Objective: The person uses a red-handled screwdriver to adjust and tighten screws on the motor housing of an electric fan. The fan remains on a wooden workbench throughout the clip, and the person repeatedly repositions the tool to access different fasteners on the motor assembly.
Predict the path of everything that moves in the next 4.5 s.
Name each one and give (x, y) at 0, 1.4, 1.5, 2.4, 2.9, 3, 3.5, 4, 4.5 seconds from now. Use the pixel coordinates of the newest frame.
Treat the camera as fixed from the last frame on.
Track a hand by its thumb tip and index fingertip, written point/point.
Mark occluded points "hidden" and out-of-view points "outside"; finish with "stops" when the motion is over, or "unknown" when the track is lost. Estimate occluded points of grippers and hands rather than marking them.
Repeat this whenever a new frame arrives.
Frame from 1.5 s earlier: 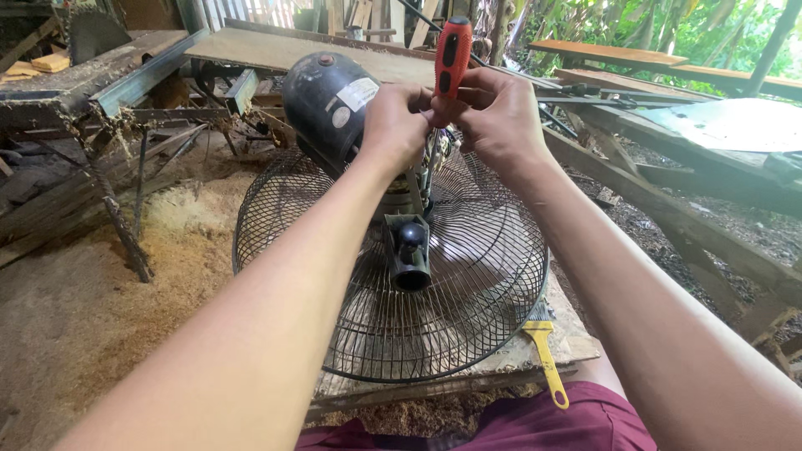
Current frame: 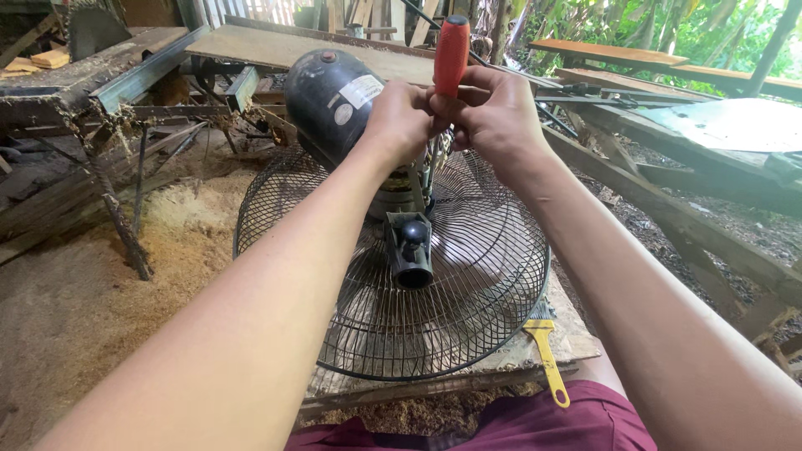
right hand: (436, 103)/(437, 88) (433, 84)/(428, 60) (430, 90)/(427, 74) (437, 98)/(430, 82) (435, 100)/(444, 80) (436, 102)/(447, 84) (443, 95)/(434, 82) (436, 100)/(434, 87) (427, 96)/(427, 82)

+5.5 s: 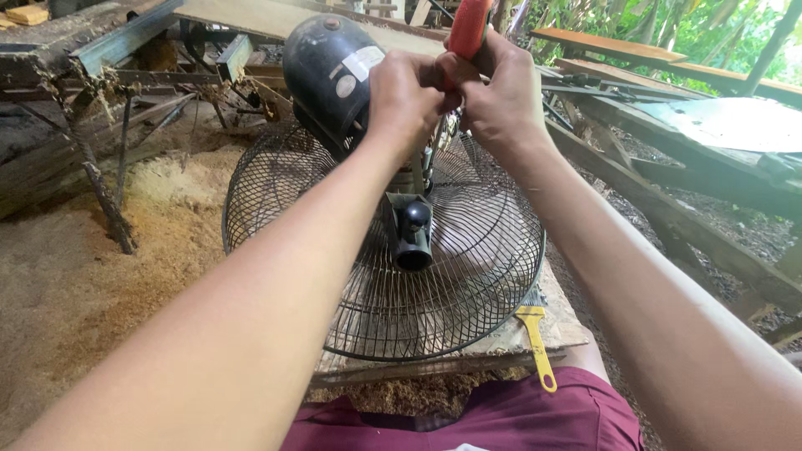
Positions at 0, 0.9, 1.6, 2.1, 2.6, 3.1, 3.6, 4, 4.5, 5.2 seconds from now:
red-handled screwdriver: (461, 53) (466, 50) (451, 70) (492, 152) (487, 271) (487, 299) (501, 303) (510, 312) (524, 309) (550, 291)
left hand: (448, 83)/(454, 76) (448, 92)/(456, 75) (403, 96)/(402, 72) (257, 204)/(226, 193) (252, 227)/(268, 236) (260, 228)/(255, 253) (267, 234)/(271, 261) (273, 230)/(242, 271) (274, 215)/(262, 242) (298, 226)/(266, 251)
right hand: (445, 57)/(450, 44) (445, 53)/(461, 43) (463, 43)/(451, 46) (492, 110)/(477, 147) (454, 249)/(454, 264) (453, 293)/(459, 285) (471, 294)/(489, 291) (480, 307)/(504, 305) (489, 302)/(515, 299) (516, 274)/(533, 283)

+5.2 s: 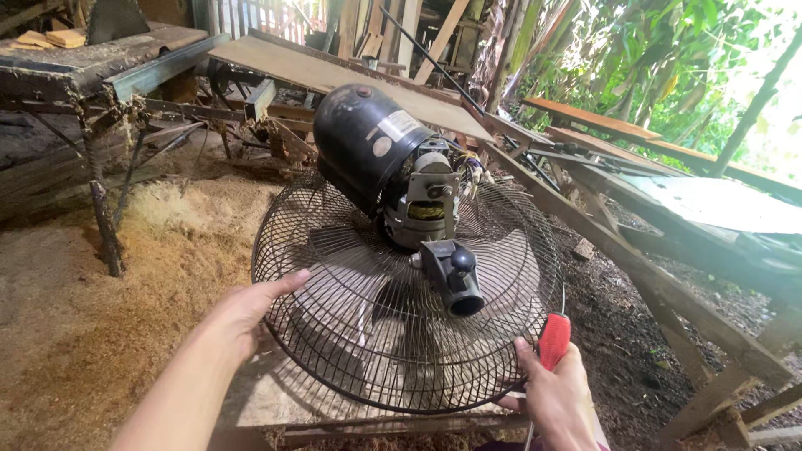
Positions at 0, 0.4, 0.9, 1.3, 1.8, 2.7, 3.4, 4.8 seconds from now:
red-handled screwdriver: (550, 357) (547, 348) (571, 282) (575, 282) (554, 281) (538, 202) (531, 199) (550, 176)
black electric fan with wire cage: (410, 244) (410, 249) (411, 251) (406, 252) (393, 268) (400, 252) (394, 256) (429, 242)
left hand: (312, 273)/(272, 293) (308, 254)/(289, 273) (299, 231)/(291, 248) (278, 228)/(283, 243) (270, 225)/(280, 243) (259, 250)/(239, 274) (282, 264)/(223, 246) (408, 281)/(392, 255)
right hand: (518, 337)/(533, 347) (521, 333)/(546, 345) (549, 275)/(574, 287) (558, 270)/(573, 283) (539, 269)/(542, 289) (526, 202)/(534, 223) (515, 200)/(534, 209) (539, 150)/(531, 164)

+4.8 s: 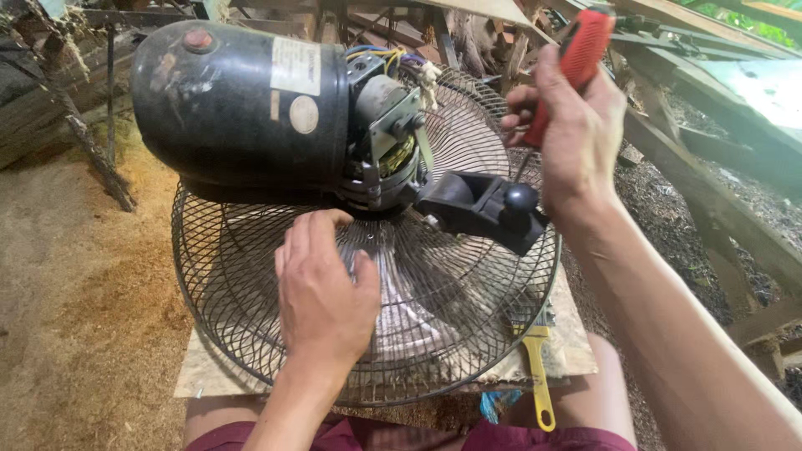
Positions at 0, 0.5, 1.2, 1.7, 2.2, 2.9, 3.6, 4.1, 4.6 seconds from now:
red-handled screwdriver: (561, 90) (508, 95) (536, 69) (521, 119) (486, 65) (332, 188) (348, 212) (325, 223) (310, 248)
black electric fan with wire cage: (372, 210) (351, 211) (351, 214) (333, 236) (333, 246) stops
left hand: (358, 254)/(337, 220) (359, 257)/(348, 229) (354, 247)/(347, 238) (349, 262)/(343, 253) (411, 238)/(397, 167) (366, 167)/(382, 150) (383, 197)/(399, 180) (360, 207)/(375, 189) (345, 228)/(359, 209)
right hand: (544, 48)/(534, 70) (496, 79)/(488, 100) (507, 67)/(494, 93) (498, 114)/(487, 133) (444, 106)/(456, 89) (541, 187)/(537, 170) (551, 294)/(554, 291) (543, 299)/(551, 314) (554, 301)/(557, 312)

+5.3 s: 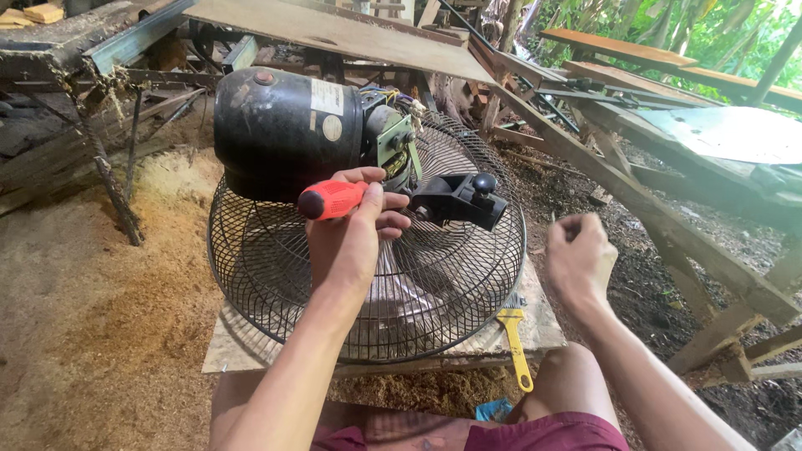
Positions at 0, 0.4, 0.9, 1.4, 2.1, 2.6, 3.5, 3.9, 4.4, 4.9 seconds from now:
red-handled screwdriver: (351, 199) (333, 184) (276, 152) (288, 168) (301, 151) (305, 94) (295, 104) (291, 111) (336, 107) (382, 118)
small metal screw: (553, 218) (488, 132) (395, 149) hidden hidden hidden hidden hidden hidden hidden
left hand: (375, 183)/(381, 174) (366, 175)/(373, 177) (310, 144)/(322, 156) (324, 163)/(336, 176) (340, 147)/(339, 169) (347, 96)/(336, 134) (328, 97)/(333, 147) (323, 104)/(328, 156) (371, 111)/(352, 143) (379, 146)/(376, 140)
right hand: (558, 224)/(562, 229) (509, 130)/(504, 128) (414, 150)/(399, 141) (396, 171)/(381, 160) (382, 175)/(382, 169) (381, 175)/(381, 165) (385, 175)/(379, 167) (386, 182)/(375, 176) (383, 175)/(378, 155) (397, 159)/(392, 153)

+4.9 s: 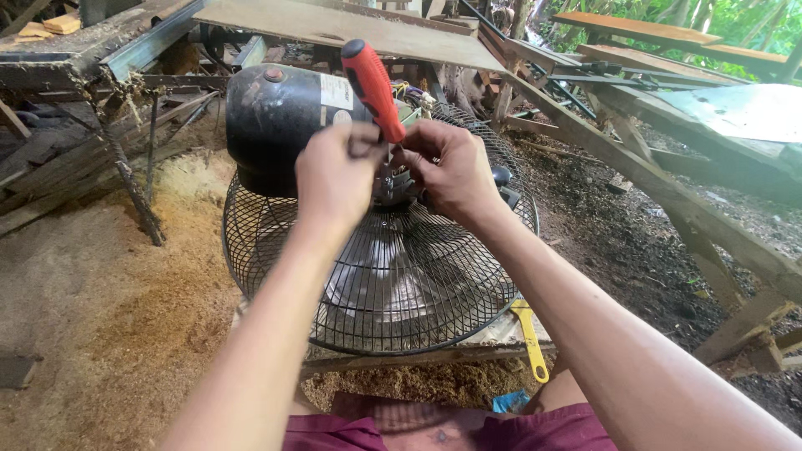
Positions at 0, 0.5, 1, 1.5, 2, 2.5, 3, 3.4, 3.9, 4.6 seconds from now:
red-handled screwdriver: (386, 115) (416, 115) (433, 109) (425, 129) (414, 136) (417, 137) (421, 132) (423, 134) (423, 139) (441, 98)
left hand: (384, 144)/(381, 137) (374, 202)/(376, 201) (378, 221)/(362, 203) (376, 207)/(369, 212) (375, 190)/(379, 190) (352, 197)/(357, 196) (209, 273)/(212, 273) (254, 326)/(252, 325) (238, 319)/(238, 315) (375, 194)/(377, 182)
right hand: (402, 156)/(398, 150) (400, 134)/(425, 110) (414, 126)/(443, 112) (403, 151)/(426, 133) (389, 156)/(416, 132) (391, 154)/(418, 132) (392, 146)/(420, 127) (393, 146)/(420, 128) (413, 117)/(417, 125) (440, 83)/(446, 78)

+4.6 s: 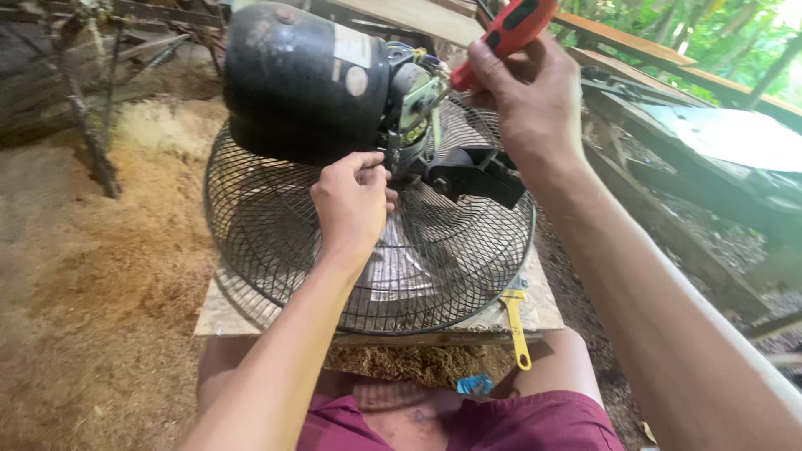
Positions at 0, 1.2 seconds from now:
red-handled screwdriver: (474, 65) (445, 49)
left hand: (383, 164)/(386, 152) (395, 166)/(387, 172)
right hand: (477, 47)/(481, 44) (427, 42)/(446, 40)

